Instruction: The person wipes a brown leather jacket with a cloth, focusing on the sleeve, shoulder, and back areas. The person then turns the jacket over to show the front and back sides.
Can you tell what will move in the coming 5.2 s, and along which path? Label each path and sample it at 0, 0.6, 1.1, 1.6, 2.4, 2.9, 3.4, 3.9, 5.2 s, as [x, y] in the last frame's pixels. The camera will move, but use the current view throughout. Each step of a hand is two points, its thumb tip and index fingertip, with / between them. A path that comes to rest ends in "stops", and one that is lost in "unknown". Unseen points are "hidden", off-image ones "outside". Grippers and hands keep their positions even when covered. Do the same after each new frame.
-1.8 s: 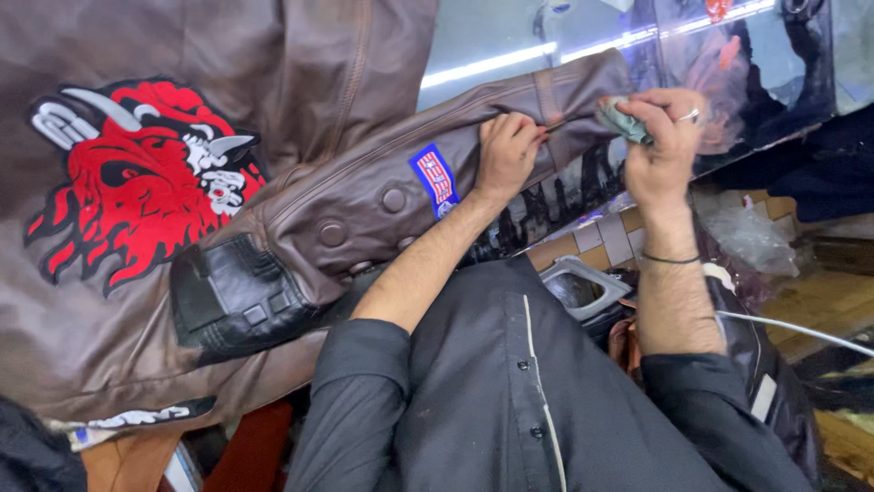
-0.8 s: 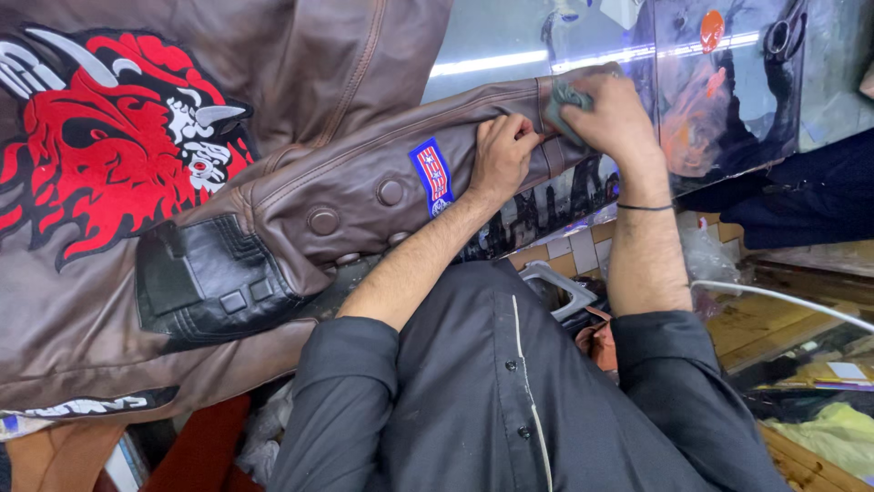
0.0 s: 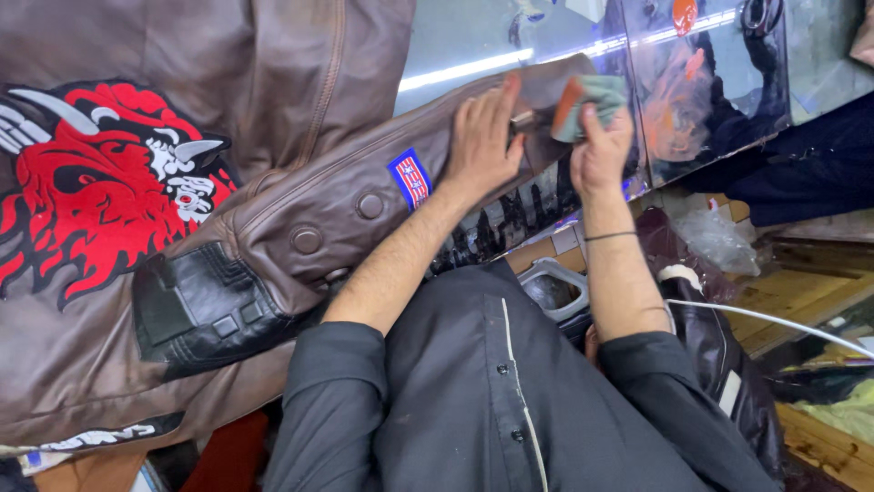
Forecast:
green cloth with orange stain: [587, 105] [550, 66] [597, 97] [568, 148] [550, 163] [608, 136] [584, 82] [541, 79] [630, 61]
left hand: [517, 141]/[507, 81] [523, 154]/[507, 81] [524, 153]/[504, 77] [526, 174]/[508, 89] [526, 180]/[511, 95] [523, 183]/[509, 99] [523, 185]/[508, 98] [521, 182]/[504, 94] [518, 174]/[494, 93]
right hand: [592, 99]/[602, 85] [547, 86]/[548, 59] [588, 106]/[594, 81] [579, 141]/[549, 142] [570, 169]/[564, 148] [588, 147]/[596, 124] [579, 88]/[580, 65] [577, 79]/[550, 64] [631, 74]/[630, 57]

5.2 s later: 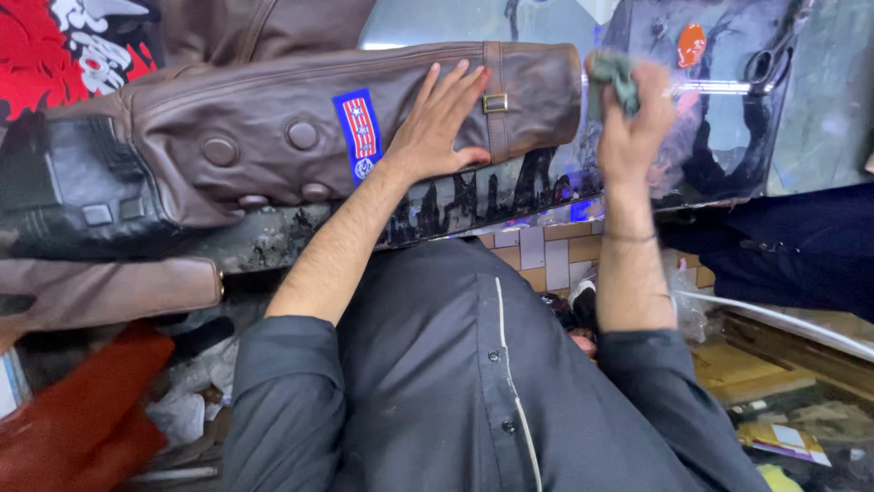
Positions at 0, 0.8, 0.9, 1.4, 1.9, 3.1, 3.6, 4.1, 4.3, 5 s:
brown leather jacket with red emblem: [191, 109] [179, 143] [177, 144] [188, 143] [180, 134] [150, 101] [127, 102] [137, 112] [129, 117] [124, 130]
green cloth with orange stain: [615, 79] [546, 159] [540, 157] [531, 118] [510, 113] [499, 125] [535, 127] [530, 98] [528, 104] [501, 107]
left hand: [488, 166]/[484, 76] [484, 141]/[489, 73] [483, 140]/[486, 71] [476, 140]/[476, 64] [466, 136]/[466, 63] [466, 100]/[464, 23] [453, 94]/[457, 22] [344, 161]/[327, 92] [334, 159]/[328, 98] [326, 169]/[301, 111]
right hand: [613, 93]/[616, 75] [551, 157]/[558, 141] [540, 152]/[544, 137] [508, 119]/[523, 111] [500, 120]/[508, 104] [487, 121]/[499, 111] [528, 119]/[539, 107] [524, 100]/[540, 78] [532, 96]/[545, 74] [498, 105]/[508, 92]

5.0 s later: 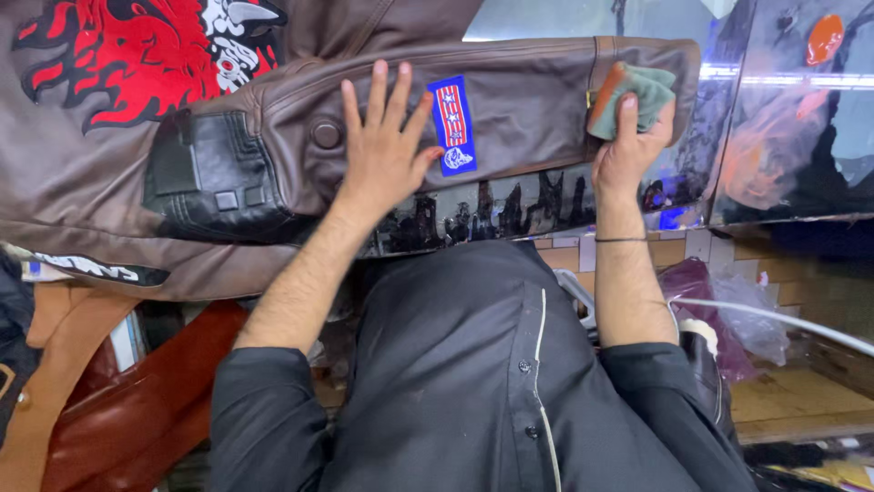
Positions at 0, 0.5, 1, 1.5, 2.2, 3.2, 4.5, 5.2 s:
brown leather jacket with red emblem: [270, 109] [305, 123] stops
green cloth with orange stain: [630, 101] [587, 96] [548, 70] [534, 86] [517, 60] [497, 85] [505, 118] [505, 176]
left hand: [441, 156]/[427, 98] [478, 172]/[473, 78] [477, 168]/[466, 73] [464, 141]/[460, 73] [460, 150]/[459, 82] [475, 169]/[454, 79] [477, 184]/[463, 91] [476, 188]/[467, 94]
right hand: [627, 99]/[639, 85] [565, 106]/[581, 84] [552, 77]/[561, 57] [561, 94]/[553, 66] [535, 76]/[506, 52] [511, 92]/[493, 70] [512, 118]/[496, 95] [527, 168]/[494, 150]

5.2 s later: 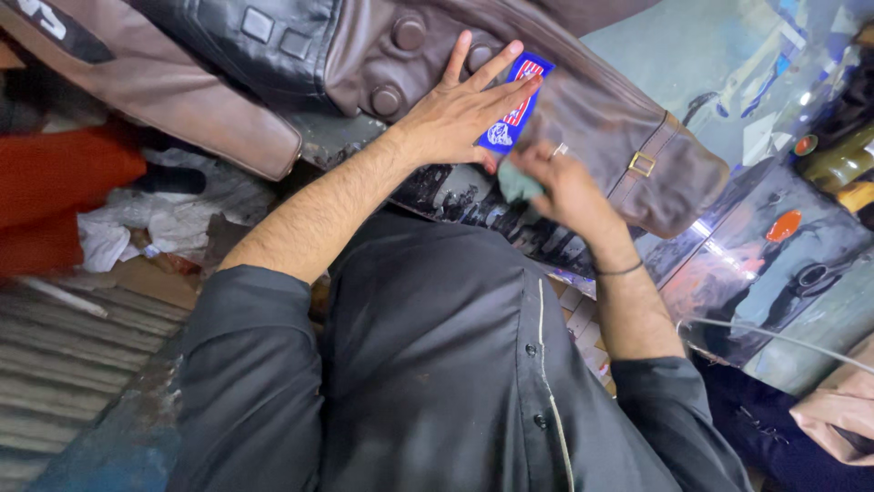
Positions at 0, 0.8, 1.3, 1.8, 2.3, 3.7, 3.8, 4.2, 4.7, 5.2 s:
brown leather jacket with red emblem: [355, 44] [355, 44] [355, 44] [355, 44] [355, 44] [355, 44] outside outside outside outside
green cloth with orange stain: [519, 179] [610, 205] [512, 180] [597, 181] [596, 154] [590, 212] [584, 189] [600, 192] [613, 155] [597, 102]
left hand: [485, 174]/[536, 79] [507, 169]/[556, 107] [487, 190]/[546, 112] [486, 190]/[546, 111] [483, 188]/[544, 111] [601, 136]/[640, 112] [624, 116]/[649, 93] [624, 85]/[620, 68] [620, 87]/[617, 82] [621, 85]/[618, 79]
right hand: [542, 183]/[525, 149] [604, 204]/[621, 198] [540, 195]/[552, 178] [579, 189]/[594, 168] [593, 169]/[605, 146] [594, 202]/[598, 211] [591, 176]/[598, 190] [609, 171]/[610, 195] [599, 155]/[623, 144] [605, 120]/[629, 106]

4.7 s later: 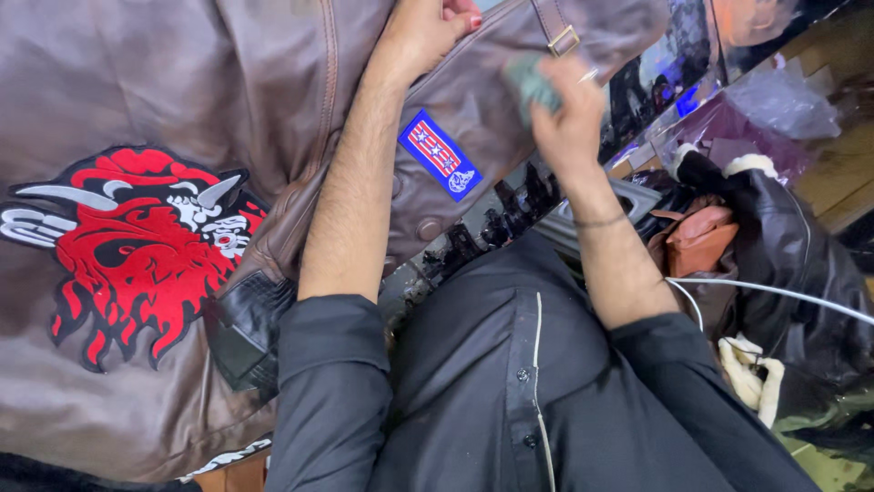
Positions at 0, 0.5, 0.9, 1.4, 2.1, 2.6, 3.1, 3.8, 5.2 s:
brown leather jacket with red emblem: [262, 216] [264, 219] [265, 222] [265, 307] [265, 307] [265, 307] [265, 307] [265, 307] outside
green cloth with orange stain: [533, 85] [468, 89] [505, 67] [663, 108] outside outside [738, 24] [701, 40] [372, 214]
left hand: [476, 19]/[471, 18] [475, 17]/[469, 15] [479, 16]/[475, 13] [432, 58]/outside [384, 155]/[372, 124] [369, 195]/[343, 156] [376, 199]/[356, 165] [370, 203]/[348, 170] [108, 469]/[49, 486]
right hand: [524, 98]/[526, 72] [490, 83]/[488, 58] [525, 64]/[533, 35] [667, 104]/[680, 91] outside outside [780, 23]/[757, 6] [739, 31]/[733, 11] [374, 224]/[365, 192]

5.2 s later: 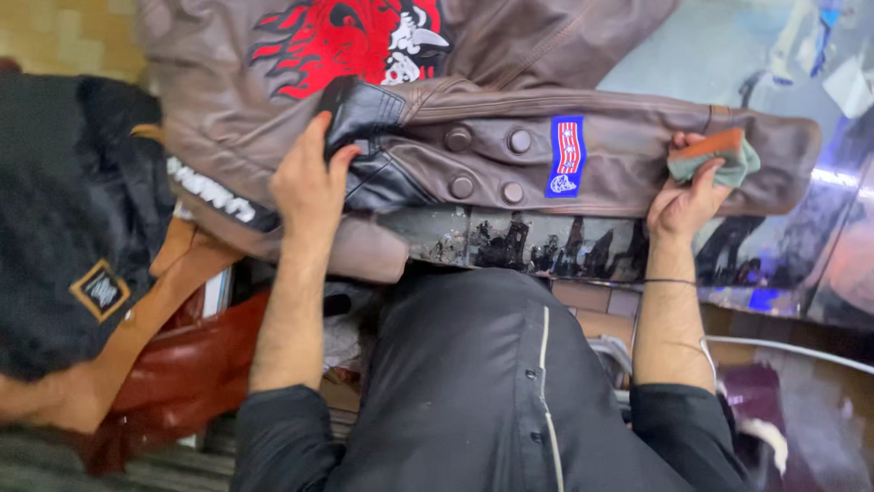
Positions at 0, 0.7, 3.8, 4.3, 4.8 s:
brown leather jacket with red emblem: [417, 96] [469, 79] hidden [380, 108] [375, 96]
green cloth with orange stain: [712, 157] [654, 176] [527, 150] [516, 152] hidden
left hand: [355, 148]/[323, 114] [518, 191]/[544, 132] unknown
right hand: [716, 162]/[719, 139] [657, 182]/[667, 169] [556, 161]/[546, 158] [563, 170]/[540, 143] unknown

